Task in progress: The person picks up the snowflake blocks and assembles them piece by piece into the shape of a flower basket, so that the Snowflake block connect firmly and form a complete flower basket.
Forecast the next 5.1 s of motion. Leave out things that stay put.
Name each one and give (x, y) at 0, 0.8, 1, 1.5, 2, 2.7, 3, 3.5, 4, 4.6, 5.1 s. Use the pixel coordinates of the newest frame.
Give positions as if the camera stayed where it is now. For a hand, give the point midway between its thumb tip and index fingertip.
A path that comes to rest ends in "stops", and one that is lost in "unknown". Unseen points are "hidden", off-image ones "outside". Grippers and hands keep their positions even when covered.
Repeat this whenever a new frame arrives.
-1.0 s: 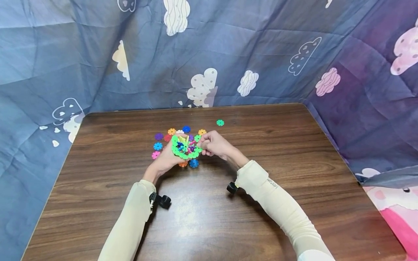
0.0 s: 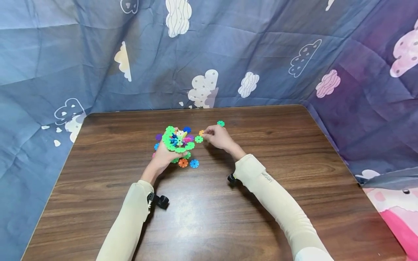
multicolored snowflake block basket: (178, 141) (180, 144) (179, 143) (182, 144) (184, 145) (184, 147) (185, 148) (180, 139) (179, 141) (183, 142) (183, 143)
green snowflake block: (199, 139) (200, 142) (200, 140) (201, 146) (199, 149) (197, 151) (197, 153) (191, 147) (190, 147) (193, 150) (194, 151)
teal green snowflake block: (221, 123) (221, 123) (221, 123) (221, 123) (221, 123) (221, 123) (221, 123) (221, 123) (220, 123) (212, 132) (205, 141)
left hand: (188, 141) (192, 145) (191, 144) (193, 146) (195, 150) (194, 150) (194, 151) (192, 144) (191, 145) (195, 146) (195, 146)
right hand: (208, 136) (209, 140) (207, 139) (206, 143) (205, 147) (203, 147) (203, 149) (198, 145) (221, 123) (225, 130) (210, 138)

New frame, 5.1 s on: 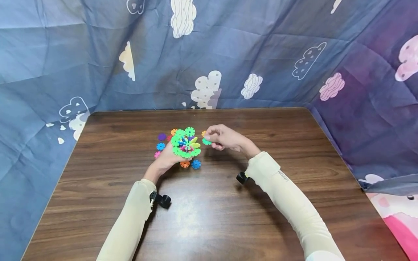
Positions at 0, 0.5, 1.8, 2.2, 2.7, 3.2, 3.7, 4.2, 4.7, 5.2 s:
multicolored snowflake block basket: (185, 144) (187, 145) (186, 143) (180, 136) (171, 136) (174, 140) (178, 142) stops
teal green snowflake block: (207, 141) (203, 149) (198, 149) (193, 144) (185, 141) (186, 147) hidden hidden hidden hidden
left hand: (197, 146) (197, 148) (195, 145) (192, 140) (183, 138) (184, 142) (188, 143) stops
right hand: (212, 139) (210, 146) (204, 145) (199, 140) (202, 143) (199, 147) (204, 139) (201, 142) (202, 144) (202, 133)

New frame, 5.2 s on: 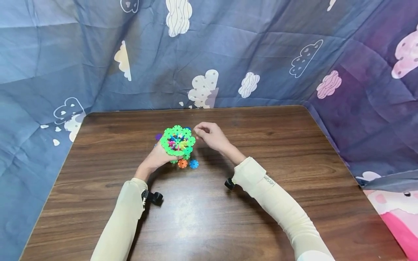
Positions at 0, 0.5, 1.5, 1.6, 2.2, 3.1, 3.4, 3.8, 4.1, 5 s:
multicolored snowflake block basket: (178, 141) (183, 144) (183, 141) (183, 140) (189, 138) (190, 142) (190, 144) (185, 142) (174, 138) (178, 140)
light blue snowflake block: (194, 164) (194, 164) (194, 164) (194, 164) (194, 164) (194, 164) (194, 164) (194, 164) (194, 164) (199, 144)
left hand: (187, 145) (194, 147) (196, 144) (196, 143) (181, 131) (189, 136) (194, 141) (190, 139) (180, 138) (184, 139)
right hand: (200, 133) (197, 140) (196, 144) (197, 145) (198, 143) (204, 139) (204, 139) (201, 134) (204, 146) (205, 145)

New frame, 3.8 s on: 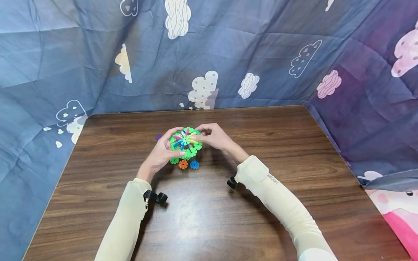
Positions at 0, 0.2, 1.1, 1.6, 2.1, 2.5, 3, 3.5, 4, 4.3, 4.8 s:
multicolored snowflake block basket: (185, 143) (174, 139) (178, 141) (180, 144) (183, 145) (182, 144) (181, 143) (180, 140) (180, 135) stops
light blue snowflake block: (195, 165) (195, 165) (198, 145) (197, 143) (196, 144) (196, 143) (194, 140) (193, 138) (193, 132) stops
yellow-orange snowflake block: hidden (202, 134) (202, 134) (202, 134) (202, 134) (202, 134) (203, 134) (205, 133) (197, 142) (192, 144) (193, 144)
left hand: (190, 140) (180, 139) (184, 140) (188, 141) (190, 141) (191, 140) (188, 140) (187, 140) (186, 134) stops
right hand: (200, 135) (204, 147) (205, 146) (204, 143) (203, 143) (203, 141) (210, 132) (210, 135) (205, 143) (201, 145) (201, 144)

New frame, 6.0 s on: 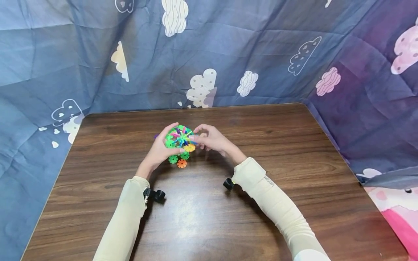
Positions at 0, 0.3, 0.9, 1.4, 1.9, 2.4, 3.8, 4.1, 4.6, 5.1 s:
multicolored snowflake block basket: (181, 139) (183, 142) (177, 139) (172, 137) (168, 139) (168, 141) (172, 140) (172, 141) (175, 142) (176, 141)
light blue snowflake block: (195, 142) (196, 146) (185, 145) (181, 141) (171, 143) (167, 148) (177, 150) stops
yellow-orange snowflake block: (189, 148) (190, 150) (175, 145) (170, 141) (159, 143) (156, 145) (166, 146) (167, 147) (169, 147) (170, 147)
left hand: (188, 136) (187, 136) (184, 136) (179, 135) (169, 137) (171, 138) (177, 137) (178, 138) (180, 140) (181, 139)
right hand: (198, 137) (197, 141) (192, 138) (188, 133) (192, 128) (187, 133) (194, 145) stops

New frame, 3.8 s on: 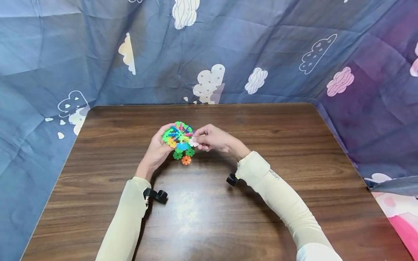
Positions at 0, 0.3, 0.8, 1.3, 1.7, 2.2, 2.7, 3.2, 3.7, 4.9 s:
light blue snowflake block: (183, 146) (183, 147) (185, 149) (186, 147) (187, 148) (181, 144) (170, 143) (171, 148) (171, 149) (177, 151)
yellow-orange snowflake block: (172, 143) (172, 143) (175, 143) (176, 143) (177, 144) (171, 137) (162, 138) (163, 142) (163, 143) (168, 144)
white snowflake block: (193, 141) (193, 143) (194, 145) (195, 144) (195, 144) (190, 142) (181, 141) (183, 147) (182, 149) (188, 151)
purple snowflake block: (194, 135) (194, 135) (194, 135) (194, 135) (194, 135) (194, 135) (194, 135) (194, 134) (197, 131) (195, 146)
right hand: (200, 142) (200, 143) (202, 144) (203, 144) (203, 144) (198, 141) (206, 129) (201, 135) (203, 131) (203, 144)

